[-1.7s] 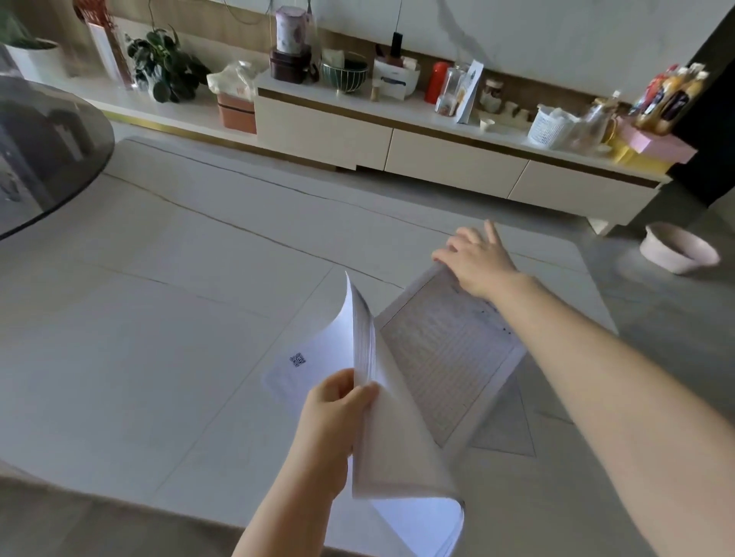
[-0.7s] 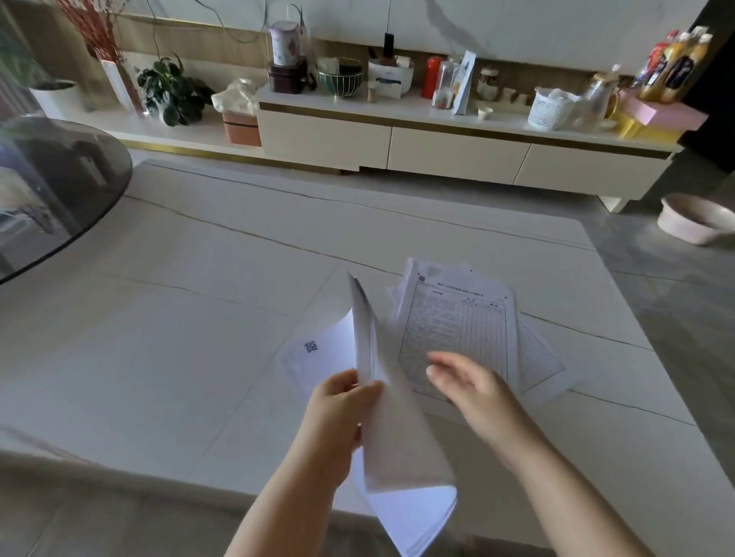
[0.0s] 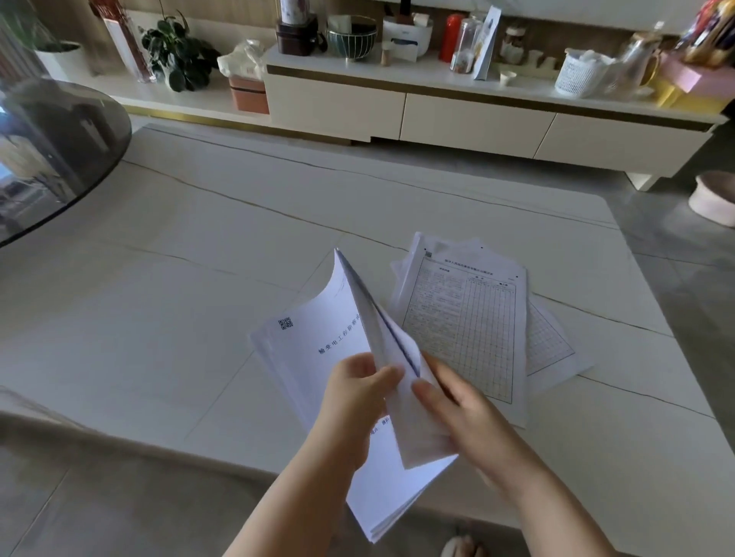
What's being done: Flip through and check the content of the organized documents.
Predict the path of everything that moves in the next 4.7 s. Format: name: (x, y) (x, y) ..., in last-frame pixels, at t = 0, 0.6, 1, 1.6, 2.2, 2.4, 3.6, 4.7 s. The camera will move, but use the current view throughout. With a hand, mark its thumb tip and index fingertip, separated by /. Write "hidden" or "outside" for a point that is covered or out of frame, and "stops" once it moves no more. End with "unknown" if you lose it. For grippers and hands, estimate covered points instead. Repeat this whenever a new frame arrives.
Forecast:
stack of printed papers: (367, 390) (375, 388) (384, 388) (382, 388) (374, 389) (368, 391) (386, 387) (410, 398)
printed grid form sheet: hidden (417, 345) (432, 356) (425, 345) (428, 352) (434, 355) (442, 290) (442, 290)
left hand: (400, 370)/(409, 372) (369, 367)/(382, 351) (371, 366)/(402, 328) (372, 364)/(404, 333) (375, 357)/(346, 294) (356, 361)/(371, 307) (390, 357)/(401, 341) (393, 374)/(426, 356)
right hand: (413, 376)/(402, 346) (474, 373)/(489, 390) (467, 347)/(437, 352) (480, 353)/(460, 347) (473, 401)/(465, 381) (508, 368)/(499, 367) (402, 372)/(404, 338) (477, 375)/(475, 371)

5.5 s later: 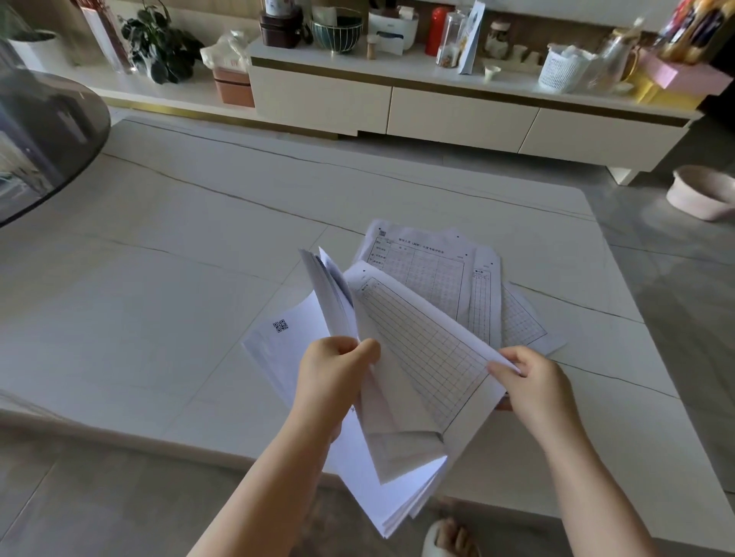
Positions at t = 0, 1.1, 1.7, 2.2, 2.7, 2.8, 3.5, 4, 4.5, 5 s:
left hand: (375, 354)/(360, 364) (394, 319)/(394, 369) (386, 361)/(362, 315) (380, 371)/(385, 360) (361, 360)/(376, 312) (367, 363)/(389, 349) (377, 351)/(346, 368) (364, 322)/(357, 360) (367, 327)/(359, 371) (382, 349)/(356, 377)
right hand: (489, 364)/(483, 363) (470, 356)/(490, 360) (391, 393)/(397, 339) (443, 344)/(419, 350) (459, 366)/(460, 371) (434, 367)/(461, 377) (483, 358)/(478, 357) (455, 379)/(435, 366) (446, 357)/(463, 375) (448, 365)/(445, 345)

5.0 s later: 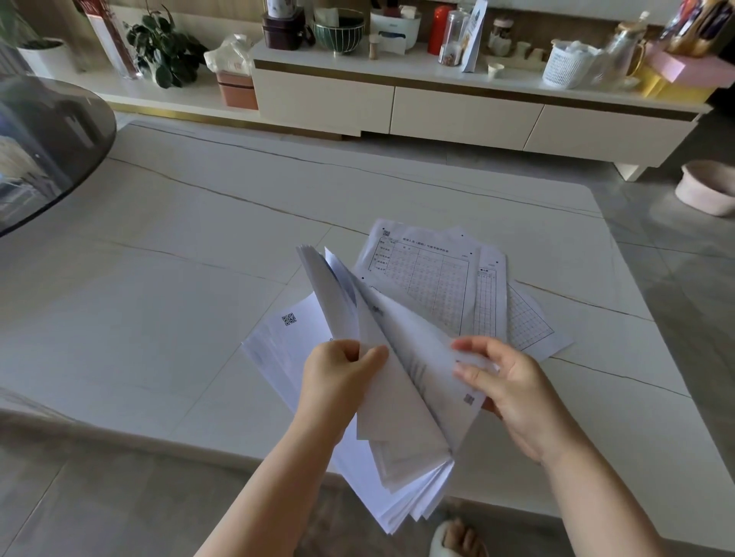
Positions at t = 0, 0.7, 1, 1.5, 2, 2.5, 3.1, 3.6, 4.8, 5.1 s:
stack of printed papers: (379, 396) (360, 406) (350, 401) (347, 395) (317, 365) (351, 387) (365, 385) (358, 385) (323, 380) (340, 371)
text worksheet page: (425, 362) (421, 375) (419, 348) (432, 239) (288, 214) (284, 206) stops
text worksheet page: hidden hidden hidden hidden hidden hidden hidden hidden (322, 207) (287, 209)
left hand: (387, 349)/(361, 377) (346, 354)/(314, 365) (338, 351)/(305, 363) (328, 352)/(292, 361) (316, 344)/(286, 369) (365, 333)/(341, 361) (359, 331)/(351, 354) (338, 306)/(377, 341) (322, 361)/(296, 356) (337, 369)/(325, 360)
right hand: (453, 365)/(450, 344) (479, 393)/(471, 385) (506, 344)/(501, 340) (504, 283)/(504, 272) (333, 250)/(335, 236) (364, 323)/(364, 312) (426, 336)/(432, 320) (409, 366)/(403, 324) (374, 244)/(366, 232) (335, 243)/(330, 231)

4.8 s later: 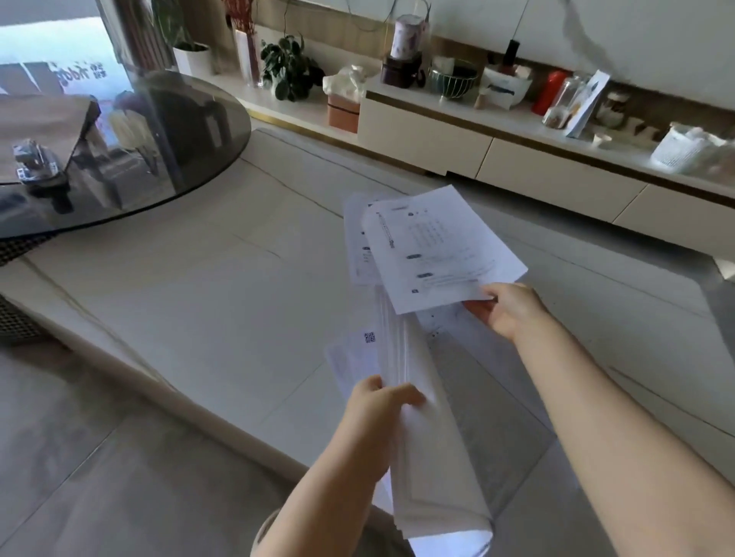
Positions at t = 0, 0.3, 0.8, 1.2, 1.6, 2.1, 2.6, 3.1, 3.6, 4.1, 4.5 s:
stack of printed papers: (425, 425) (428, 415) (448, 428) (471, 438) (455, 442) (466, 441) (463, 441) (465, 450) (456, 447) (461, 451) (448, 442)
text worksheet page: (442, 249) (401, 242) (388, 241) stops
left hand: (423, 404)/(404, 393) (431, 415)/(409, 398) (453, 404)/(456, 397) (469, 399)/(480, 404) (442, 412)/(443, 416) (464, 414)/(472, 417) (453, 416)/(450, 419) (450, 404)/(467, 393) (446, 399)/(454, 404) (446, 405)/(462, 406) (442, 396)/(437, 411)
right hand: (477, 294)/(470, 280) (432, 281)/(428, 268) (464, 436)/(467, 386) (513, 456)/(489, 443) (544, 438)/(543, 424) (477, 460)/(489, 401) (535, 440)/(531, 410) (535, 471)/(523, 479) (557, 465)/(554, 467) (524, 476)/(515, 463) (558, 469)/(556, 461)

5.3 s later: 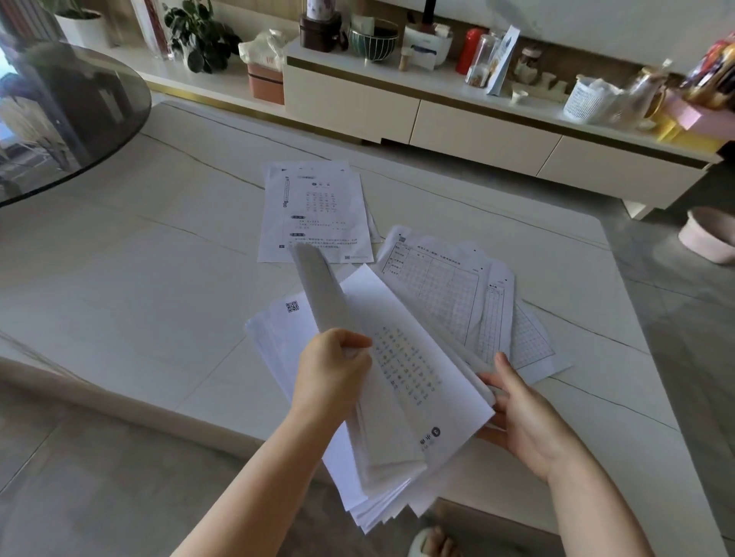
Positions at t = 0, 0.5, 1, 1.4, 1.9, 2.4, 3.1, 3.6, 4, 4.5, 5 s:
stack of printed papers: (373, 385) (371, 389) (358, 391) (358, 386) (341, 342) (354, 361) (340, 343) (341, 336) (351, 352) (377, 375) (367, 376)
worksheet page with poem text: (413, 365) (413, 369) (421, 341) (462, 277) (360, 248) (331, 237) (310, 208) (300, 188) stops
text worksheet page: hidden hidden hidden hidden hidden hidden (322, 258) (309, 236) stops
left hand: (356, 353)/(373, 338) (358, 355)/(376, 311) (347, 350)/(372, 328) (349, 344)/(367, 322) (346, 346)/(364, 322) (351, 346)/(369, 321) (343, 344)/(362, 319) (350, 342)/(367, 314) (359, 342)/(309, 293) (368, 336)/(381, 344) (351, 346)/(353, 349)
right hand: (490, 354)/(460, 375) (443, 418)/(439, 404) (499, 344)/(499, 349) (535, 204)/(523, 200) (369, 181)/(358, 193) (358, 288)/(357, 272) (348, 253)/(353, 234) (339, 262)/(342, 242) (354, 271)/(358, 261) (387, 391)/(388, 350) (465, 330)/(452, 343)

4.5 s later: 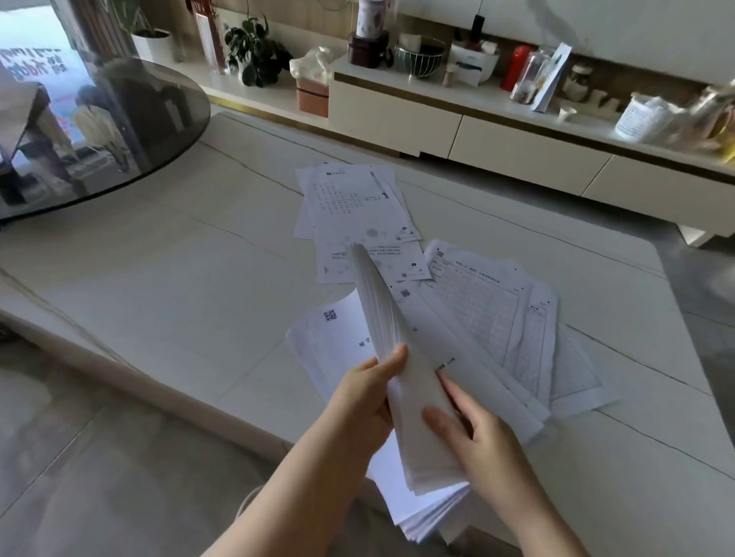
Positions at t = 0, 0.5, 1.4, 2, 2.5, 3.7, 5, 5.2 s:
stack of printed papers: (413, 390) (402, 390) (402, 371) (395, 367) (384, 356) (405, 385) (405, 396) (404, 398)
text worksheet page: hidden (457, 367) (479, 294) (432, 210) (373, 213) (379, 218) stops
text worksheet page: hidden hidden hidden hidden hidden (429, 314) (453, 373) (458, 369)
left hand: (406, 350)/(418, 359) (387, 358)/(388, 361) (381, 352)/(387, 350) (374, 342)/(377, 343) (382, 345)/(379, 347) (402, 347)/(412, 353) (394, 351)/(397, 354) (388, 354)/(392, 326)
right hand: (425, 408)/(426, 366) (507, 351)/(491, 363) (556, 286)/(554, 296) (475, 253)/(477, 244) (411, 252)/(414, 248) (446, 391)/(432, 391) (502, 429)/(498, 417) (513, 414)/(507, 407)

